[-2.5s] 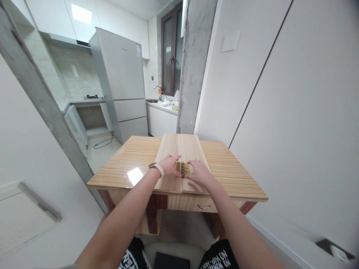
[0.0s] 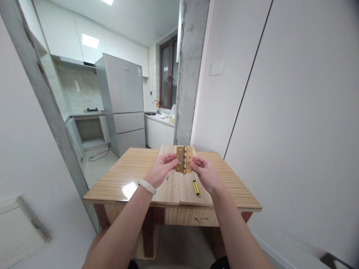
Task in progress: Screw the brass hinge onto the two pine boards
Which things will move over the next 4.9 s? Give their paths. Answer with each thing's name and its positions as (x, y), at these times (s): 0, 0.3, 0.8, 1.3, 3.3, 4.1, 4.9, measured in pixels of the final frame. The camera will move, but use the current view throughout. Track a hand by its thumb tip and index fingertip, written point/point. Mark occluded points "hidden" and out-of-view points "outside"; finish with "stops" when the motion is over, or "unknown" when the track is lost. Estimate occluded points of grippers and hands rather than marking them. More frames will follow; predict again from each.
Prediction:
brass hinge: (185, 159) (185, 159) (184, 159) (183, 162) (180, 181) stops
left hand: (180, 161)/(179, 158) (181, 160)/(180, 157) (177, 160)/(177, 158) (173, 168)/(179, 167) (175, 181)/(175, 183) (175, 187)/(174, 177) (174, 187)/(173, 176)
right hand: (190, 164)/(189, 161) (191, 163)/(191, 161) (189, 163)/(188, 163) (193, 167)/(187, 162) (185, 182)/(184, 183) (181, 187)/(179, 184) (180, 187)/(180, 184)

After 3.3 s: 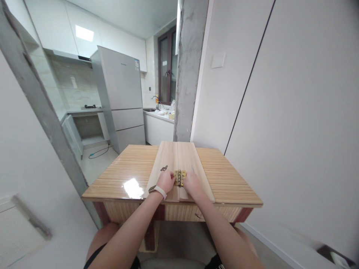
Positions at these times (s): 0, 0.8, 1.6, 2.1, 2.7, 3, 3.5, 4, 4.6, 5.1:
yellow and black screwdriver: (196, 182) (196, 182) (196, 182) (194, 180) (192, 171) (186, 172) (186, 172) (189, 172) stops
small metal screw: hidden hidden hidden hidden (169, 171) (171, 172) (172, 172) (176, 169) stops
left hand: (175, 178)/(175, 180) (174, 184)/(174, 174) (174, 184)/(173, 173) (167, 175)/(165, 175) (169, 172)/(170, 172) (172, 174)/(172, 174) (172, 174)/(172, 174) (175, 168)/(178, 169) (177, 169)/(179, 170) (176, 171)/(178, 168)
right hand: (185, 179)/(184, 180) (181, 185)/(179, 181) (180, 185)/(180, 181) (192, 182)/(197, 182) (193, 176)/(192, 176) (187, 178)/(186, 178) (187, 178)/(187, 178) (189, 177)/(188, 178) (189, 177)/(188, 178) (192, 174)/(191, 171)

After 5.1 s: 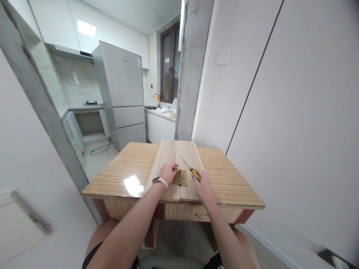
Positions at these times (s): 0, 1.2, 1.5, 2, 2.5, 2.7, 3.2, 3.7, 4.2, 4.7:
yellow and black screwdriver: (191, 170) (183, 159) (181, 157) (178, 157) (176, 156) (177, 156) stops
left hand: (177, 170)/(179, 167) (176, 171)/(178, 169) (177, 170)/(178, 169) (176, 170)/(178, 170) (176, 170)/(177, 169) (176, 170)/(178, 169) (175, 169)/(178, 168) (177, 168)/(178, 169) (178, 171)/(176, 162) (181, 187)/(177, 165)
right hand: (193, 174)/(193, 171) (186, 158)/(182, 160) (186, 156)/(179, 158) (182, 155)/(176, 156) (173, 153)/(174, 152) (177, 153)/(174, 152) (175, 152)/(175, 151) (176, 151)/(174, 149) (176, 150)/(177, 149) (180, 146)/(176, 144)

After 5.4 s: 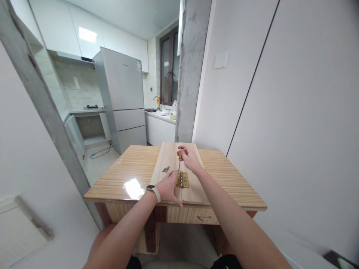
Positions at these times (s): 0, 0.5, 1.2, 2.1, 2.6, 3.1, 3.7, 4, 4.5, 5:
left hand: (181, 208)/(181, 172) (184, 207)/(182, 173) (181, 184)/(179, 170) stops

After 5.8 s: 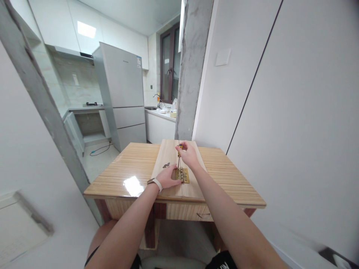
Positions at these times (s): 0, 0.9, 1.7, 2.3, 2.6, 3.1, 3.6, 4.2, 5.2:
left hand: (182, 182)/(179, 167) (182, 182)/(179, 165) (181, 176)/(177, 162) (182, 154)/(183, 145) (181, 155)/(183, 145) (182, 152)/(184, 145) stops
right hand: (177, 147)/(179, 146) (176, 151)/(176, 145) (177, 150)/(178, 146) (186, 153)/(187, 148) (185, 172)/(183, 171) stops

